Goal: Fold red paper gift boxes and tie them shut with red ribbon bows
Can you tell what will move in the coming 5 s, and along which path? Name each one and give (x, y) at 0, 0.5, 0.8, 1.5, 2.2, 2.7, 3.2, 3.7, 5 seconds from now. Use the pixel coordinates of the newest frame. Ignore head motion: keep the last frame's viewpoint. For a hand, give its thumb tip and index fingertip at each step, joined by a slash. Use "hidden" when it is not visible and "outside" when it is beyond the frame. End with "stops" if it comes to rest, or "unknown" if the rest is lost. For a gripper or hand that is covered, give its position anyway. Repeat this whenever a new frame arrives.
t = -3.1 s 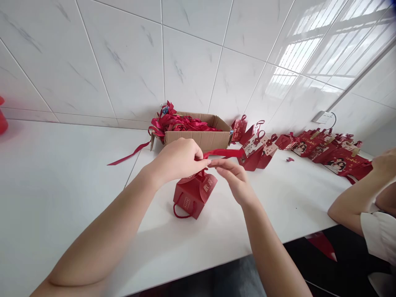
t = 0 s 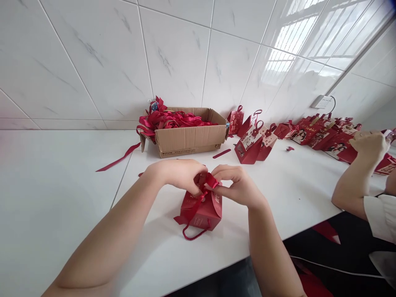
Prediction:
red satin ribbon: (206, 185) (206, 188) (209, 182) (210, 179) (209, 177) (208, 187) (208, 188) stops
right hand: (210, 188)/(208, 190) (216, 181)/(217, 193) (215, 176)/(222, 190) (217, 177)/(222, 186) (234, 172)/(226, 184) (247, 183)/(239, 193) (248, 190)/(237, 195) (219, 196)/(215, 191) (220, 193)/(213, 194)

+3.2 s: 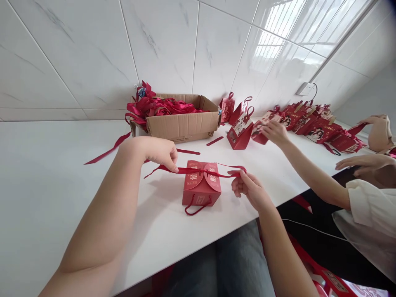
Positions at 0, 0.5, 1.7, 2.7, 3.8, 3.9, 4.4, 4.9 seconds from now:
red satin ribbon: (204, 172) (203, 171) (203, 173) (204, 175) (206, 162) (207, 162) (209, 163) (210, 162)
left hand: (179, 174)/(167, 171) (197, 180)/(193, 169) (193, 175)/(186, 176) (190, 177)/(184, 176) (192, 174)/(187, 173) (193, 173)/(187, 173) (193, 172)/(185, 173) (217, 150)/(210, 159)
right hand: (240, 171)/(231, 177) (215, 178)/(211, 173) (216, 175)/(209, 177) (219, 178)/(224, 183) (209, 157)/(204, 152) (210, 159)/(205, 152) (209, 164)/(205, 155) (208, 167)/(205, 161)

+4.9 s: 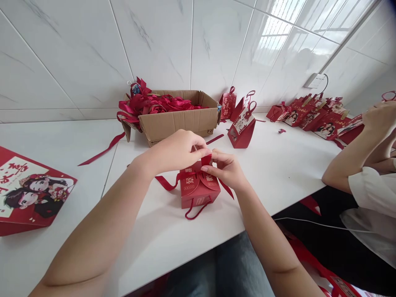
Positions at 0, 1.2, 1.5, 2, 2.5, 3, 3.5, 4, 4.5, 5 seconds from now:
red satin ribbon: (205, 164) (203, 164) (202, 165) (200, 162) (198, 160) (200, 162) (202, 170) (200, 169) (194, 169) (197, 163)
left hand: (211, 151)/(205, 160) (206, 151)/(203, 157) (210, 156)/(203, 157) (200, 160)/(197, 163) (197, 158)/(196, 160) (201, 166)/(196, 163) (192, 181)/(185, 179) (188, 175)/(184, 175) (191, 170)/(194, 178) (197, 144)/(194, 141)
right hand: (203, 169)/(200, 163) (199, 168)/(204, 168) (197, 167)/(203, 167) (197, 166)/(201, 168) (199, 167)/(200, 167) (200, 168)/(199, 166) (204, 173)/(204, 177) (204, 174)/(204, 176) (198, 171)/(198, 178) (198, 170)/(198, 178)

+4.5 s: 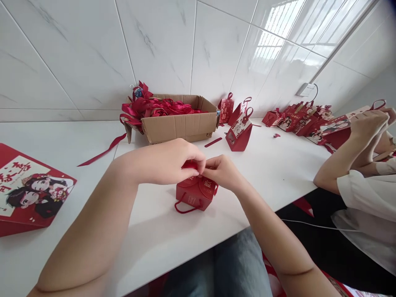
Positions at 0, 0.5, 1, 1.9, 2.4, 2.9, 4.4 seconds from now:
small red gift box with cord handles: (197, 190) (196, 187) (196, 188) (195, 187) (195, 186) (196, 185) (196, 181)
red satin ribbon: (197, 169) (199, 164) (202, 162) (200, 161) (204, 163) (205, 166) (202, 169)
left hand: (194, 170)/(196, 178) (200, 146)/(197, 143) (202, 163)/(192, 166) (199, 169)/(199, 161) (200, 166)/(204, 158) (202, 174)/(195, 174) (194, 166)/(194, 169)
right hand: (200, 172)/(199, 179) (200, 170)/(199, 178) (201, 168)/(208, 157) (202, 167)/(200, 171) (205, 165)/(201, 171) (205, 166)/(200, 171) (219, 167)/(220, 171)

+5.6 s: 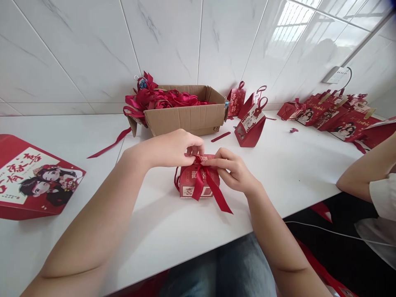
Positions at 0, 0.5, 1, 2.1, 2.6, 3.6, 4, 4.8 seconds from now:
small red gift box with cord handles: (199, 178) (198, 178) (198, 178) (198, 177) (199, 178) (198, 178) (199, 175) (203, 167)
red satin ribbon: (200, 165) (199, 164) (202, 164) (199, 166) (201, 165) (201, 167) (202, 161) (207, 154)
left hand: (192, 160)/(201, 161) (189, 159)/(195, 162) (200, 160)/(196, 164) (195, 163)/(187, 161) (198, 161)/(198, 160) (197, 163)/(191, 164) (197, 156)/(191, 157) (209, 143)/(206, 145)
right hand: (218, 165)/(202, 166) (218, 167)/(200, 162) (217, 164)/(208, 162) (216, 170)/(200, 170) (218, 171)/(202, 165) (214, 168)/(201, 167) (215, 165)/(203, 161) (216, 158)/(207, 151)

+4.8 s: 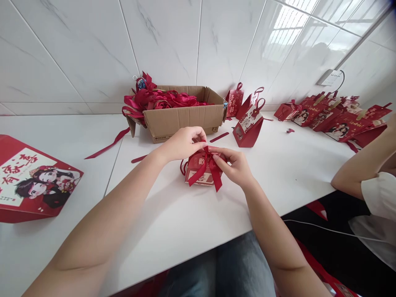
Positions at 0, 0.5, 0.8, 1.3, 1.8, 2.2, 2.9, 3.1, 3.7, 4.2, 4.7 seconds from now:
left hand: (208, 144)/(205, 145) (206, 146)/(203, 147) (205, 146)/(202, 146) (204, 147)/(201, 147) (200, 146)/(201, 139) (198, 144)/(200, 141) (200, 156)/(202, 150) (201, 152)/(201, 153) (204, 149)/(201, 152) (208, 147)/(203, 153) (206, 153)/(206, 155)
right hand: (215, 158)/(207, 151) (215, 159)/(207, 157) (215, 161)/(206, 158) (214, 161)/(206, 160) (221, 155)/(223, 140) (224, 148)/(224, 139) (219, 156)/(217, 141) (222, 158)/(216, 144) (220, 163)/(213, 153) (220, 163)/(210, 160) (219, 163)/(208, 161)

